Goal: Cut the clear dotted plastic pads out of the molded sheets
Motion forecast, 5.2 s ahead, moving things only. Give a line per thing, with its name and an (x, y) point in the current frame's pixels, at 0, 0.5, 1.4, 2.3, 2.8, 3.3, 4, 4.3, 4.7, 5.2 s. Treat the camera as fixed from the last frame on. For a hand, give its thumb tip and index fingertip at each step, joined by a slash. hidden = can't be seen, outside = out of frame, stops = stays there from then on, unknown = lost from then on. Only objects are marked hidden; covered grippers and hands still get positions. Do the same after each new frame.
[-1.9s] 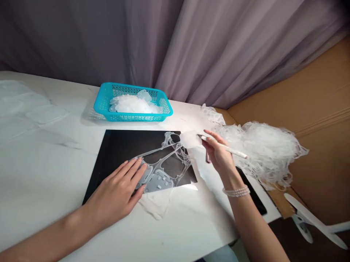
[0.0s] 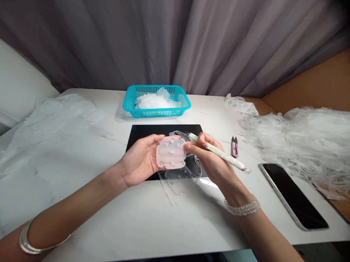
white craft knife: (219, 152) (222, 152) (252, 156) (215, 151) (222, 126) (250, 150) (205, 190) (198, 190) (198, 202) (191, 201)
partly cut clear molded sheet: (182, 170) (182, 170) (182, 170) (178, 158) (181, 153) (187, 147) (181, 146) (181, 146) (181, 144) (182, 143)
clear dotted plastic pad: (171, 154) (174, 151) (173, 146) hidden hidden hidden hidden hidden hidden hidden
clear dotted plastic pad: (178, 179) (178, 179) (178, 179) (178, 179) (182, 174) (191, 160) (181, 157) (181, 157) (181, 157) (184, 154)
clear dotted plastic pad: (164, 162) (164, 162) (164, 162) (164, 162) (170, 156) (179, 141) (186, 142) stops
left hand: (166, 135)/(180, 137) (165, 134)/(179, 139) (155, 130)/(175, 138) (169, 129)/(170, 121) (182, 111)/(184, 111) (181, 166)/(187, 160) (175, 182)/(181, 169) (174, 181)/(180, 169) (173, 181)/(179, 175) (176, 183)/(179, 172)
right hand: (186, 144)/(204, 148) (190, 143)/(208, 148) (235, 127)/(227, 142) (211, 146)/(214, 145) (225, 126)/(222, 125) (232, 130)/(222, 138) (185, 175)/(176, 167) (183, 175)/(174, 174) (182, 174)/(174, 176) (179, 173)/(170, 161)

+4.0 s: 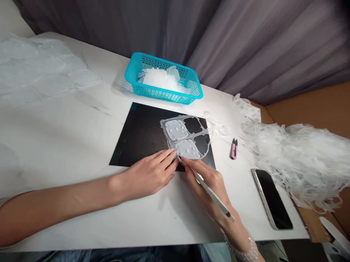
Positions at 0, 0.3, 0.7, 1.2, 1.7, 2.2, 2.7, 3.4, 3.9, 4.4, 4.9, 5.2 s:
white craft knife: (208, 189) (201, 189) (198, 200) (188, 195) (303, 176) (296, 230) (228, 162) (268, 192) (269, 189) (271, 191) (297, 228) (318, 222)
partly cut clear molded sheet: (187, 138) (187, 138) (187, 136) (189, 135) (198, 146) (212, 140) stops
clear dotted plastic pad: (188, 151) (188, 151) (188, 151) (188, 147) (243, 141) (190, 156) (193, 153) (198, 155) (196, 158) (199, 160) (194, 152) (195, 154)
left hand: (174, 174)/(181, 161) (172, 173)/(179, 161) (171, 172)/(177, 166) (174, 175)/(178, 164) (165, 171)/(180, 162) (204, 135)/(205, 146) (198, 154)/(200, 156) (195, 139)/(208, 140) (193, 139)/(207, 141) (194, 139)/(210, 143) (180, 128)/(204, 143) (181, 127)/(205, 142)
right hand: (187, 169)/(178, 160) (186, 169)/(176, 166) (185, 168)/(174, 168) (178, 165)/(171, 151) (274, 147)/(274, 141) (297, 196)/(211, 154) (202, 147)/(215, 153) (222, 155)/(244, 169) (222, 158)/(241, 168) (224, 157)/(243, 168) (241, 166)/(258, 192) (271, 162)/(278, 188)

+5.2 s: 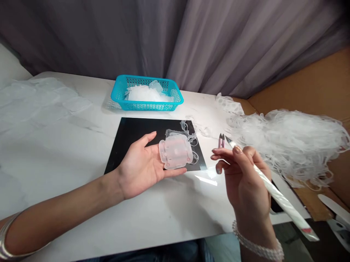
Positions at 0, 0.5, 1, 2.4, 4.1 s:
white craft knife: (271, 188) (269, 185) (275, 180) (191, 151) hidden
partly cut clear molded sheet: (184, 137) (184, 137) (184, 137) (168, 138) (174, 137)
clear dotted plastic pad: (176, 152) (177, 153) (139, 80) hidden hidden
left hand: (160, 131)/(184, 141) (161, 131)/(184, 142) (145, 92)/(141, 77) (168, 165)/(168, 150) (165, 165)/(168, 152)
right hand: (232, 146)/(244, 167) (232, 148)/(242, 166) (249, 144)/(238, 159) (169, 145)/(166, 139) unknown

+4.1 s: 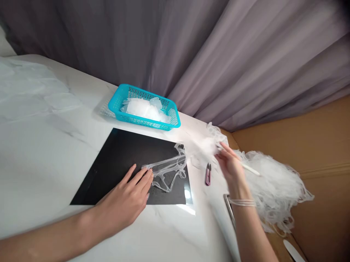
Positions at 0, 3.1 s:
partly cut clear molded sheet: (168, 169) (177, 185)
left hand: (149, 194)/(155, 178) (155, 110)/(152, 97)

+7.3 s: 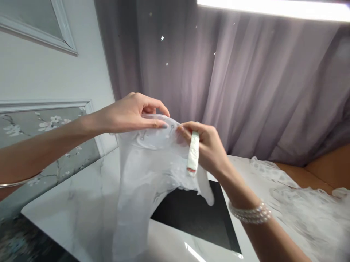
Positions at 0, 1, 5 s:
white craft knife: (193, 153) (175, 252) (231, 229)
long clear molded sheet of pads: (156, 160) (172, 206) (170, 205)
right hand: (177, 129)/(175, 138) (158, 228)/(160, 227) (223, 220)/(229, 222)

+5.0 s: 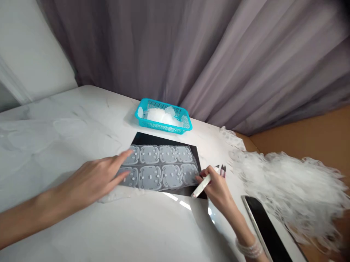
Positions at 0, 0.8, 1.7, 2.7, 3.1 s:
white craft knife: (203, 183) (201, 171) (235, 156) (197, 158) (197, 167)
right hand: (198, 177)/(203, 178) (198, 163)/(195, 168) (226, 142)/(221, 153) (182, 149)/(181, 155) (183, 154)/(182, 161)

